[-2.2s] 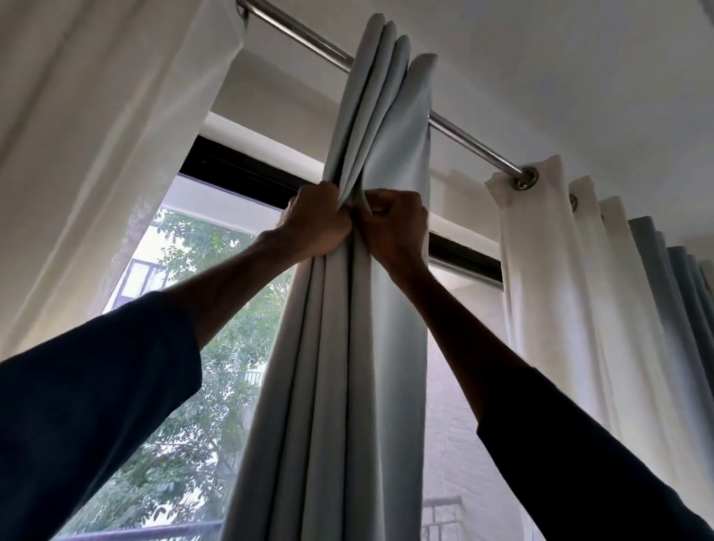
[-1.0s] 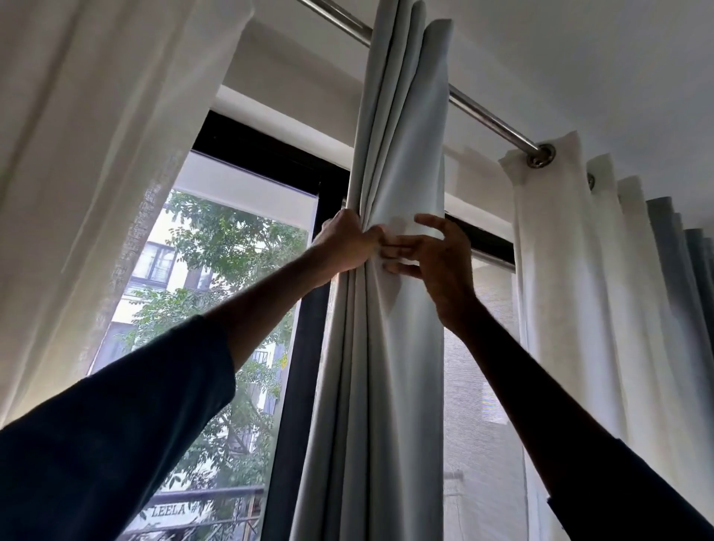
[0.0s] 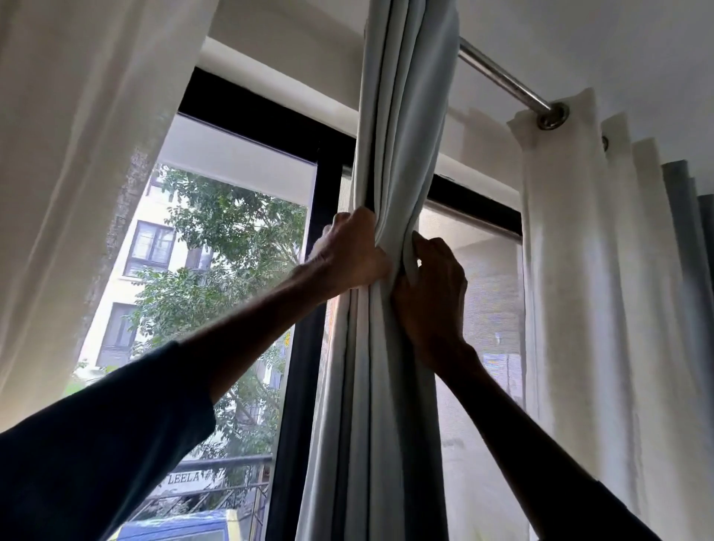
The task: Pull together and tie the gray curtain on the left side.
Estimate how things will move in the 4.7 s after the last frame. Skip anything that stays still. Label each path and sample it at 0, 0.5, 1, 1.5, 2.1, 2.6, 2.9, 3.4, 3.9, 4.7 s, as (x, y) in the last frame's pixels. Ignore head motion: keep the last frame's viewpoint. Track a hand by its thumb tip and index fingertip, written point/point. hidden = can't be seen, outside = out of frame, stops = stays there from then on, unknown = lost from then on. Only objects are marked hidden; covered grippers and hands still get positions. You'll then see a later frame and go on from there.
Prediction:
gray curtain: (382, 301) (365, 338) (376, 335) (366, 356) (359, 378) (370, 490) (370, 530) outside outside outside
left hand: (385, 257)/(364, 244) (377, 280)/(362, 275) (391, 275)/(362, 270) (396, 294)/(360, 275) (374, 332)/(347, 303) (357, 454)/(324, 445) outside outside outside outside
right hand: (406, 268)/(407, 247) (381, 314)/(380, 287) (399, 301)/(413, 282) (386, 338)/(369, 346) (377, 346)/(367, 341) (383, 473)/(392, 462) outside outside outside outside

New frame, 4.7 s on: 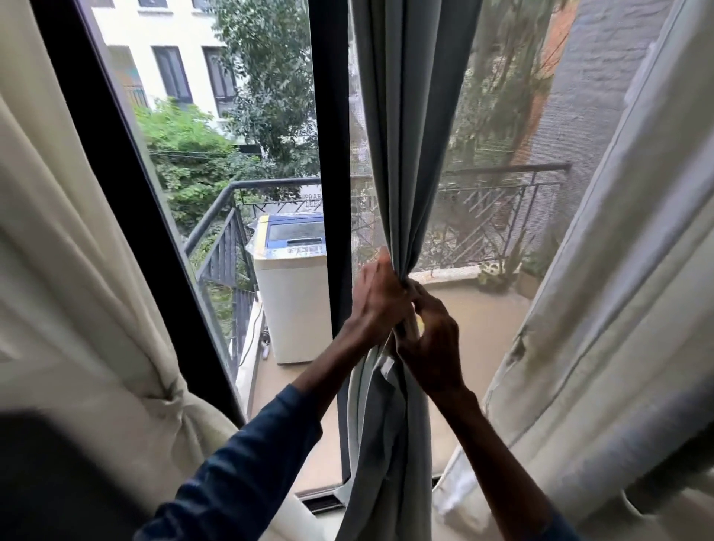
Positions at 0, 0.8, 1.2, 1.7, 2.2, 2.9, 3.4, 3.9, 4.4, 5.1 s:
gray curtain: (404, 201) (379, 205) (390, 206) (377, 223) (383, 230) (380, 229) (379, 228) (379, 227) (379, 226) (368, 224)
left hand: (401, 275)/(393, 264) (385, 284)/(366, 260) (396, 297)/(382, 296) (384, 332)/(367, 335) (391, 339)/(378, 340) (385, 350)/(380, 344) unknown
right hand: (402, 312)/(407, 285) (383, 367)/(402, 381) (425, 346)/(419, 340) (381, 339)/(393, 349) (401, 347)/(393, 338) (390, 340)/(390, 336) unknown

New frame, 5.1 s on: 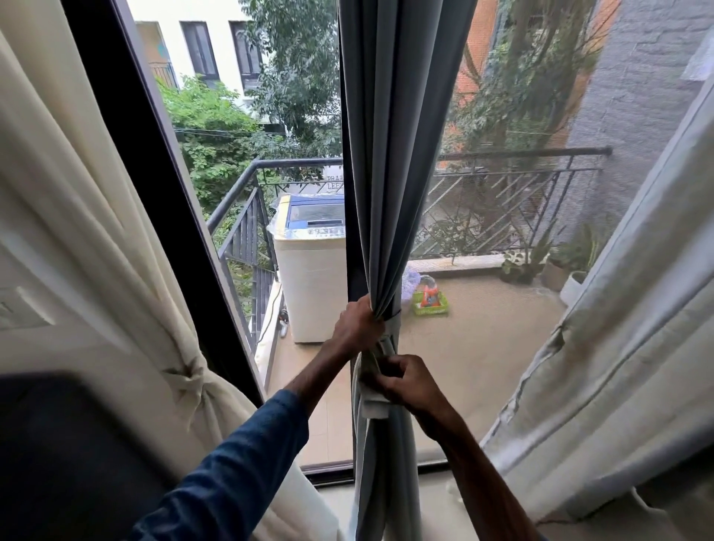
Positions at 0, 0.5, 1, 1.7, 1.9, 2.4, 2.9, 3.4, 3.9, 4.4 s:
gray curtain: (390, 206) (374, 200) (381, 207) (390, 208) (399, 207) (388, 212) (387, 212) (392, 210) (391, 210) (386, 217)
left hand: (373, 321)/(376, 312) (364, 310)/(360, 302) (378, 336)/(380, 333) (393, 333)/(396, 328) (394, 339)/(395, 341) (370, 334)/(376, 329) (368, 325)/(370, 335) (380, 323)/(386, 323) (379, 322)/(376, 333) (373, 329)/(377, 332)
right hand: (362, 369)/(366, 379) (403, 362)/(408, 371) (439, 344)/(432, 336) (428, 329)/(418, 320) (403, 325)/(406, 304) (406, 344)/(387, 334) (393, 334)/(379, 326) (404, 350)/(395, 348) (387, 363)/(382, 361) (380, 360)/(381, 371)

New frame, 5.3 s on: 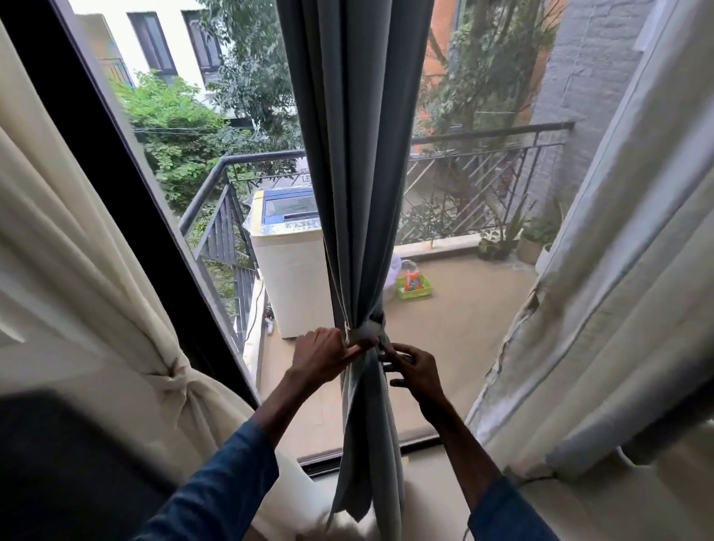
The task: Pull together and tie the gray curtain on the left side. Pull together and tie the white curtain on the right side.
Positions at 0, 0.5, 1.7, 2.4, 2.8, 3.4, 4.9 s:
white sheer curtain: (619, 268) (619, 268) (619, 268) outside outside outside outside
left hand: (375, 342)/(338, 352) (431, 387)/(420, 399) outside unknown
right hand: (387, 348)/(385, 349) (437, 361)/(431, 363) outside unknown

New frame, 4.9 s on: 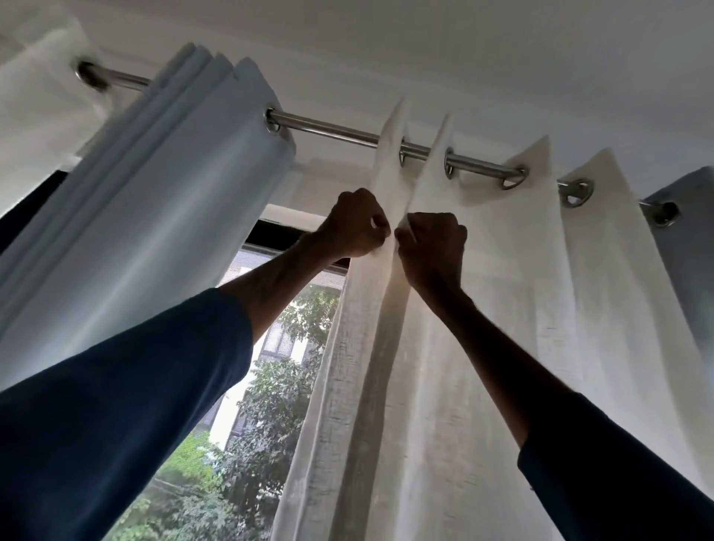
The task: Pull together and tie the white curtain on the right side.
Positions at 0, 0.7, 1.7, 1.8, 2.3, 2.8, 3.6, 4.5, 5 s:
white sheer curtain: (469, 357) (468, 394) (472, 368) (463, 370) (466, 389) (452, 401) (466, 415) (458, 378) (439, 371)
left hand: (386, 231)/(384, 231) (409, 251)/(385, 264) (379, 253)/(365, 257) (377, 250)/(363, 255) (385, 248)/(369, 259) (392, 243)/(371, 263) (404, 246)/(397, 223) (401, 267)/(374, 271) (393, 268)/(371, 259)
right hand: (408, 238)/(417, 251) (381, 275)/(383, 286) (475, 245)/(477, 251) (440, 233)/(441, 230) (412, 264)/(423, 285) (393, 280)/(391, 295) (396, 288)/(390, 298) (515, 301)/(575, 301) (497, 273)/(500, 276)

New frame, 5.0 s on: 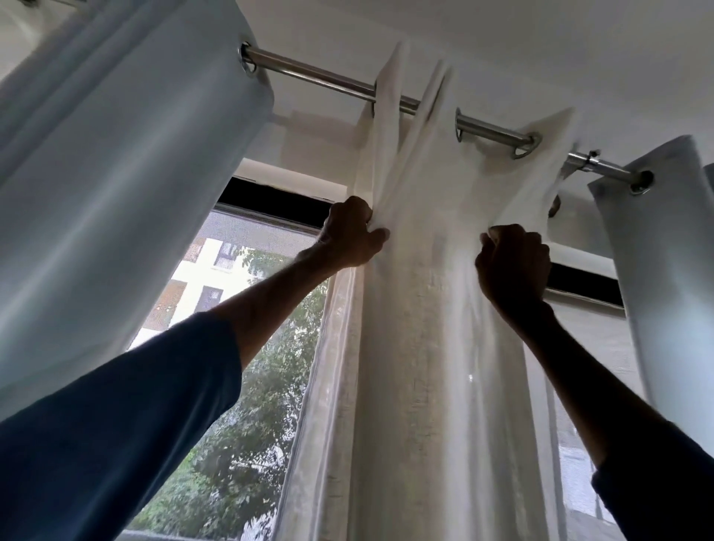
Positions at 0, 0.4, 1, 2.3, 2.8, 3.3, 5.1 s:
white sheer curtain: (430, 335) (368, 330) (403, 345) (417, 334) (386, 342) (393, 347) (407, 443)
left hand: (385, 229)/(361, 220) (354, 220)/(333, 232) (389, 231)/(372, 236) (397, 235)/(371, 215) (393, 245)/(373, 225) (403, 247)/(383, 228) unknown
right hand: (491, 235)/(493, 239) (365, 215)/(371, 225) (440, 262)/(435, 272) (453, 245)/(457, 266) (409, 261)/(407, 251) (408, 272)/(406, 265) (398, 337)/(418, 324)

